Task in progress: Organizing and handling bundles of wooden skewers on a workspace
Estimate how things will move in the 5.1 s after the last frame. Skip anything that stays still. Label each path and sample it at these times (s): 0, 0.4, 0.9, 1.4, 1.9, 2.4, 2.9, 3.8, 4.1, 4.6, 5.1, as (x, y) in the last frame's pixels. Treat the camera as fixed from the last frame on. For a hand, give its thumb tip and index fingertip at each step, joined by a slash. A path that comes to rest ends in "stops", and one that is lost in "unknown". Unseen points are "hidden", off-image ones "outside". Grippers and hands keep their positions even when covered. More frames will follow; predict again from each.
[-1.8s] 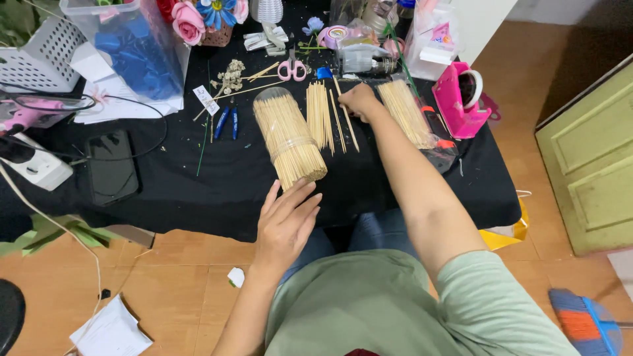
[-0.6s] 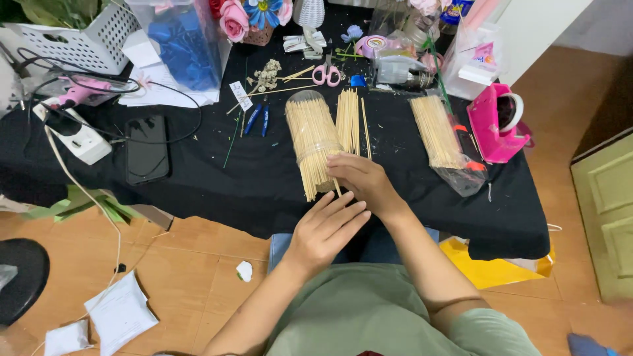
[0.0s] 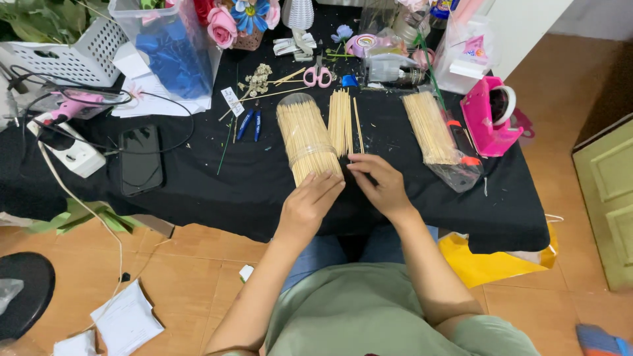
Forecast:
small bunch of wooden skewers: (358, 126) (358, 126) (358, 126) (356, 130) (373, 130) (401, 138) (363, 205) hidden hidden hidden hidden
left hand: (332, 189)/(342, 179) (337, 186)/(345, 172) (334, 200)/(341, 190) (333, 222)/(339, 215) (333, 227)/(339, 221) (338, 228)/(345, 220) (360, 231)/(361, 221) (331, 184)/(332, 173) (337, 187)/(334, 172) (337, 187)/(329, 163) (271, 142)/(269, 132)
right hand: (351, 172)/(347, 166) (376, 160)/(374, 154) (368, 153)/(368, 145) (356, 121)/(361, 126) (368, 123)/(367, 129) (397, 143)/(397, 137) (347, 201)/(342, 191) (371, 161)/(365, 158) (371, 160)/(366, 158) (370, 158)/(366, 153) (338, 119)/(357, 117)

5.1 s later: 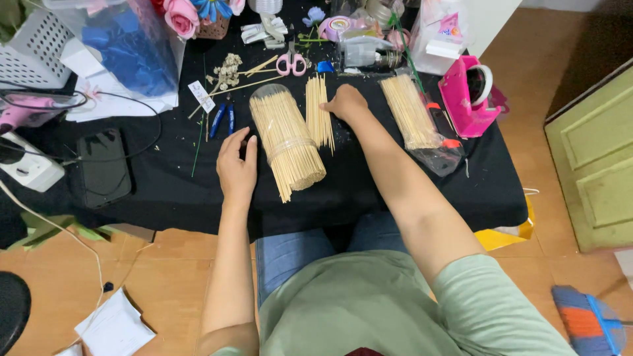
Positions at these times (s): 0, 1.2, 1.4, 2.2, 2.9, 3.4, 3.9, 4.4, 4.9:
small bunch of wooden skewers: hidden (371, 124) (373, 127) (307, 174) hidden hidden hidden hidden hidden
small bunch of wooden skewers: hidden hidden hidden hidden hidden hidden hidden (328, 114) (362, 83)
left hand: (251, 137)/(248, 127) (252, 139)/(253, 131) (252, 140)/(253, 132) (335, 219)/(344, 213) (316, 175)/(317, 165) (310, 175)/(304, 151) (251, 134)/(248, 123) (252, 135)/(253, 128) (252, 137)/(254, 129)
right hand: (320, 108)/(339, 105) (361, 141)/(364, 130) (361, 146)/(364, 137) (302, 162)/(297, 160) (354, 149)/(351, 145) (336, 119)/(340, 118) (320, 105)/(335, 101) (318, 102)/(337, 97) (359, 84)/(364, 67)

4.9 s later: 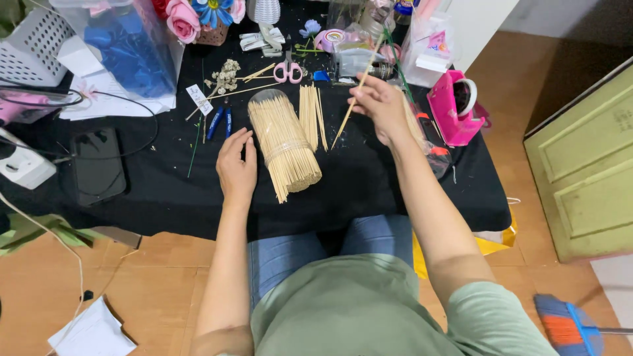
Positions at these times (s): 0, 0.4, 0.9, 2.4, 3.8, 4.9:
small bunch of wooden skewers: (357, 92) (354, 129) (310, 180) hidden hidden hidden
small bunch of wooden skewers: hidden hidden hidden hidden (316, 116) (370, 94)
left hand: (250, 140)/(252, 132) (247, 139)/(249, 131) (343, 223)/(342, 210) (312, 180)/(303, 164) (240, 144)/(231, 132) (240, 144)/(236, 135)
right hand: (354, 92)/(359, 76) (346, 146)/(347, 137) (306, 169)/(300, 169) (351, 155)/(349, 151) (311, 110)/(324, 110) (364, 97)/(366, 84)

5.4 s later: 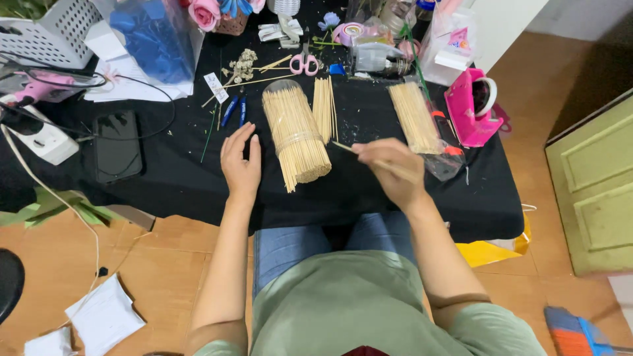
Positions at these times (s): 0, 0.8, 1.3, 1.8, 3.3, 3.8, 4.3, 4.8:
small bunch of wooden skewers: (376, 161) (318, 180) hidden hidden hidden hidden hidden hidden
left hand: (255, 138)/(255, 126) (326, 191)/(327, 183) (326, 181)/(324, 177) (325, 180)/(319, 162) (343, 181)/(340, 161) (253, 125)/(250, 115) (248, 123)/(243, 115) (247, 124)/(244, 117)
right hand: (360, 155)/(356, 160) (316, 159)/(309, 155) (343, 169)/(338, 165) (369, 155)/(365, 149) (365, 158)/(360, 154) (339, 114)/(340, 111) (322, 98)/(332, 93) (328, 98)/(335, 99)

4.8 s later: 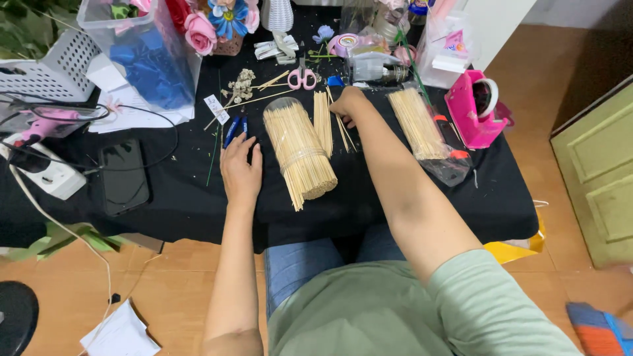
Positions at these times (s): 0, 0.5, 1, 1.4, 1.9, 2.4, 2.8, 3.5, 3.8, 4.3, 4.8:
small bunch of wooden skewers: (340, 120) (347, 109) (403, 155) (360, 210) (319, 176) (318, 162) hidden hidden hidden hidden hidden
left hand: (258, 146)/(255, 138) (257, 145)/(256, 139) (257, 144)/(256, 138) (253, 145)/(253, 138) (283, 178)/(281, 160) (334, 204)/(337, 194) (325, 192)/(327, 182) (269, 143)/(270, 137) (269, 142)/(271, 137) (271, 142)/(275, 136) (272, 140)/(277, 136)
right hand: (336, 111)/(343, 110) (340, 102)/(342, 102) (387, 153)/(386, 152) (347, 198)/(341, 197) (313, 159)/(309, 162) (319, 163)/(315, 162) (373, 155)/(370, 152) (332, 120)/(341, 123) (326, 111)/(340, 115) (334, 107)/(348, 106) (336, 107)/(348, 105)

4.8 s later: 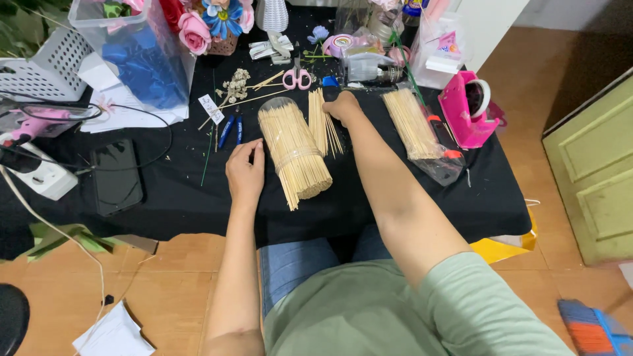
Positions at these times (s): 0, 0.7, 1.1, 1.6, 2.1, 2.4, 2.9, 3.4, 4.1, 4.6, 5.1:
small bunch of wooden skewers: (330, 125) (383, 111) (374, 172) (304, 176) hidden hidden hidden hidden hidden hidden hidden
left hand: (258, 145)/(263, 140) (253, 145)/(257, 140) (251, 145)/(255, 139) (333, 221)/(331, 207) (316, 186)/(316, 176) (318, 191)/(307, 174) (323, 188)/(315, 171) (329, 189)/(319, 171) (298, 173)/(293, 155) (255, 152)/(251, 145) (254, 153)/(252, 146)
right hand: (324, 110)/(336, 108) (380, 103)/(388, 96) (356, 170)/(358, 174) (306, 171)/(300, 170) (341, 169)/(339, 164) (361, 160)/(358, 156) (358, 162)/(357, 158) (358, 163)/(357, 159) (355, 165)/(353, 161) (319, 123)/(331, 124) (325, 119)/(333, 122)

